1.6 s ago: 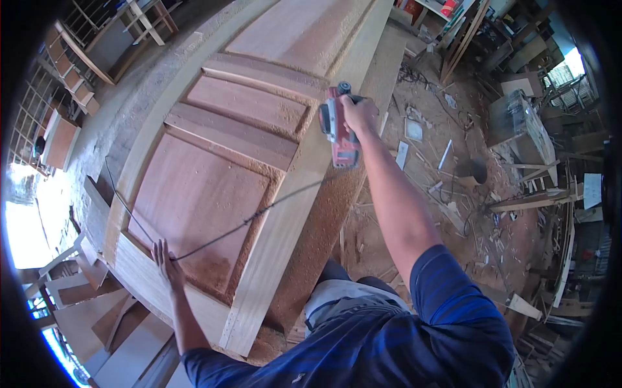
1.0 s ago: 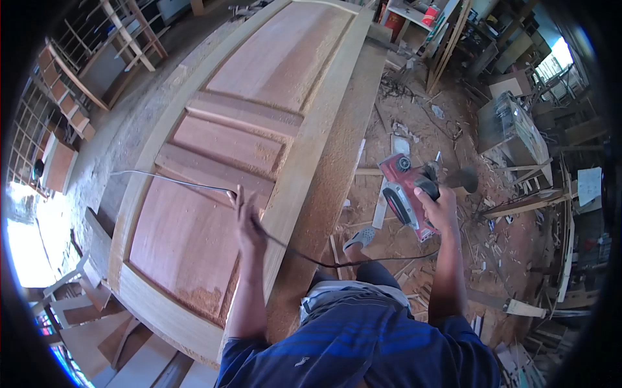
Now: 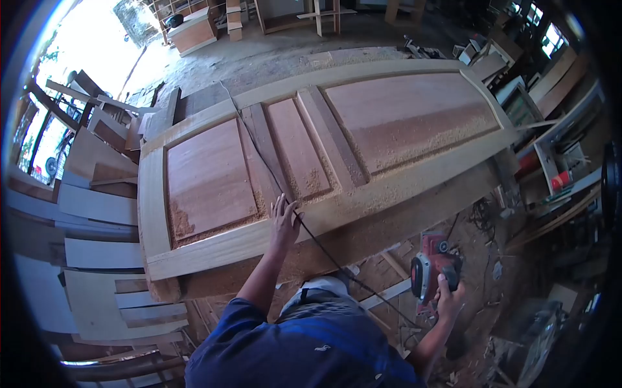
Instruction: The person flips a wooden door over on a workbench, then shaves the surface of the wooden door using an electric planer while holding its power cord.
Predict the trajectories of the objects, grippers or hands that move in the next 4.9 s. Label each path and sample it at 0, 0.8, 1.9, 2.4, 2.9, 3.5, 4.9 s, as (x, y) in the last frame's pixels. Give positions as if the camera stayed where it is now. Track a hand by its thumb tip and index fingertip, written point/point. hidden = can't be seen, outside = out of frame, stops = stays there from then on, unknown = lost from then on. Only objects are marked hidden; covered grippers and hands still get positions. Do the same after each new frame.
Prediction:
wooden panel door: (301, 150) (301, 150) (301, 150) (301, 150) (301, 150) (301, 150) (183, 121)
red electric planer: (434, 269) (314, 317) (133, 307) (115, 264) (106, 201) (133, 128) (150, 118)
black power cord: (296, 217) (214, 245) (140, 257) (118, 233) (92, 169) (138, 106) (175, 97)
left hand: (300, 215)/(294, 202) (204, 252)/(201, 245) (109, 261)/(111, 258) (93, 238)/(96, 235) (78, 172)/(78, 167) (120, 106)/(123, 102) (142, 138)/(148, 135)
right hand: (441, 275)/(443, 281) (310, 328)/(319, 329) (121, 305)/(128, 308) (103, 261)/(111, 263) (94, 199)/(102, 200) (124, 120)/(130, 123) (148, 210)/(151, 218)

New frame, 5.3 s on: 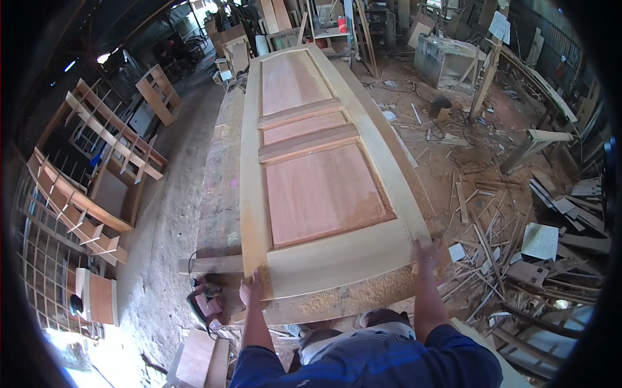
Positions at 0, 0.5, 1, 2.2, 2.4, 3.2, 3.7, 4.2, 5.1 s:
wooden panel door: (306, 138) (322, 144) (311, 140) (183, 234) (172, 261) (142, 339) (152, 380) (142, 269) (151, 285)
left hand: (257, 269)/(249, 279) (267, 275)/(258, 284) (267, 298)/(262, 305) (255, 298)/(275, 293) (227, 303)/(245, 286) (203, 346)/(196, 306) (96, 349)/(76, 299) (72, 346)/(52, 318) unknown
right hand: (419, 241)/(435, 240) (437, 235)/(434, 241) (476, 243)/(474, 246) unknown

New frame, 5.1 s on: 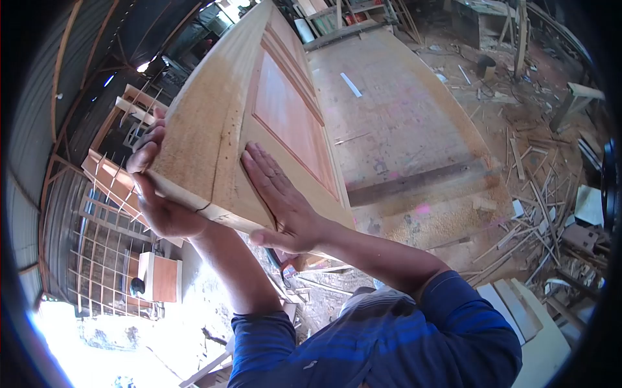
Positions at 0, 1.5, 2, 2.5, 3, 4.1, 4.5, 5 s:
wooden panel door: (282, 107) (334, 94) (358, 103) (360, 99) (366, 96) (401, 77) (422, 88) (404, 117)
left hand: (138, 186)/(145, 147) (454, 279)/(432, 189) unknown
right hand: (252, 239)/(250, 153) (427, 228)/(423, 243) (435, 235)/(428, 250) (432, 241)/(423, 257) (417, 245)/(409, 258) (464, 240)/(454, 251) (526, 222)/(521, 233) (530, 216)/(533, 226)

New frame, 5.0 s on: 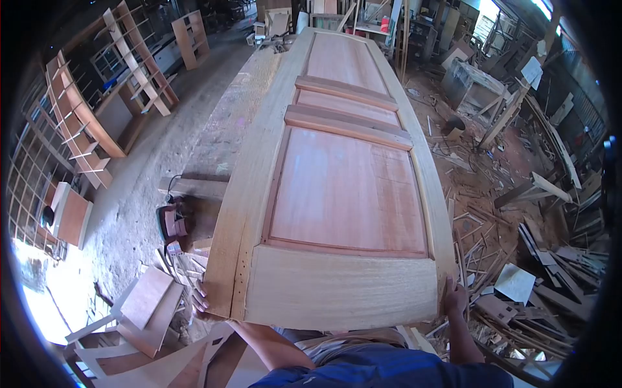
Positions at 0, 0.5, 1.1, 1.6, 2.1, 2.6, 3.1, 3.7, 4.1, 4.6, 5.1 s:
wooden panel door: (348, 131) (344, 117) (341, 124) (341, 142) stops
red electric planer: (173, 223) (173, 223) (173, 223) (173, 223) (173, 223) (172, 218) (250, 222) (380, 280) (391, 278) (371, 294) (367, 265)
black power cord: (172, 183) (172, 183) (172, 183) (172, 183) (172, 183) (172, 183) (219, 235) (241, 255) (218, 240) (211, 218) (150, 213)
left hand: (205, 306)/(209, 299) (215, 241)/(224, 230) (256, 229)/(239, 227) (269, 261)/(267, 235) (205, 277)/(209, 274) (173, 270)/(175, 268) (199, 222)/(201, 219) (269, 256)/(278, 238) (226, 232)/(221, 229) (218, 190)/(206, 196) (148, 187)/(143, 195)
right hand: (450, 277)/(450, 287) (436, 231)/(443, 235) (423, 230)/(441, 227) (346, 239)/(374, 230) (192, 248)/(201, 232) (162, 216)/(167, 211) (236, 213)/(249, 212) (399, 275)/(383, 277) (421, 272)/(402, 272) (404, 293)/(384, 294) (394, 256)/(380, 255)

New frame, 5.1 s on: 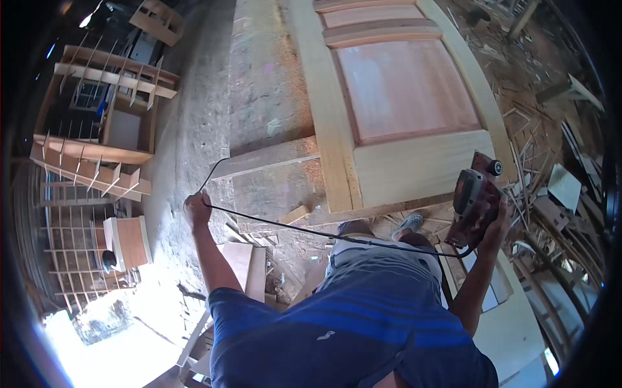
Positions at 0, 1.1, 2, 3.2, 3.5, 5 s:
red electric planer: (476, 202) (433, 196) (525, 188) (426, 187) (402, 191) (432, 170)
black power cord: (214, 208) (214, 288) (370, 315) (370, 260) (380, 261) (430, 253)
left hand: (204, 190)/(203, 201) (185, 285)/(182, 280) (375, 306)/(361, 307) (391, 256)/(373, 255) (396, 260)/(392, 255) (448, 249)/(451, 241)
right hand: (506, 196)/(490, 193) (449, 187)/(442, 198) (540, 191)/(532, 191) (443, 191)/(436, 187) (409, 196)/(401, 187) (433, 166)/(438, 167)

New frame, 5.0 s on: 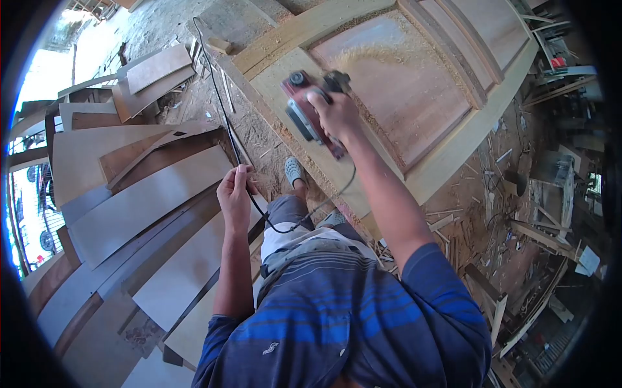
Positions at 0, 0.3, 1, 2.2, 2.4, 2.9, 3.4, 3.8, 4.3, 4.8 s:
red electric planer: (313, 110) (307, 99) (395, 200) (398, 191) (409, 203) (337, 106) (330, 110) (395, 217) (340, 151) (307, 112)
black power cord: (240, 170) (234, 173) (258, 167) (264, 168) (264, 166) (250, 165) (238, 174) (254, 182) (242, 185) (229, 196)
left hand: (239, 165)/(251, 169) (231, 166)/(245, 168) (254, 157)/(266, 158) (257, 153)/(271, 153) (259, 153)/(272, 153) (246, 154)/(260, 155) (228, 157)/(244, 154) (245, 168)/(257, 162) (237, 172)/(247, 167) (222, 183)/(232, 175)
right hand: (309, 94)/(317, 110) (299, 82)/(308, 91) (407, 208)/(407, 215) (411, 194)/(410, 203) (424, 212)/(422, 220) (341, 94)/(346, 110) (334, 91)/(341, 109) (406, 231)/(403, 233) (346, 145)/(350, 158) (300, 91)/(310, 107)

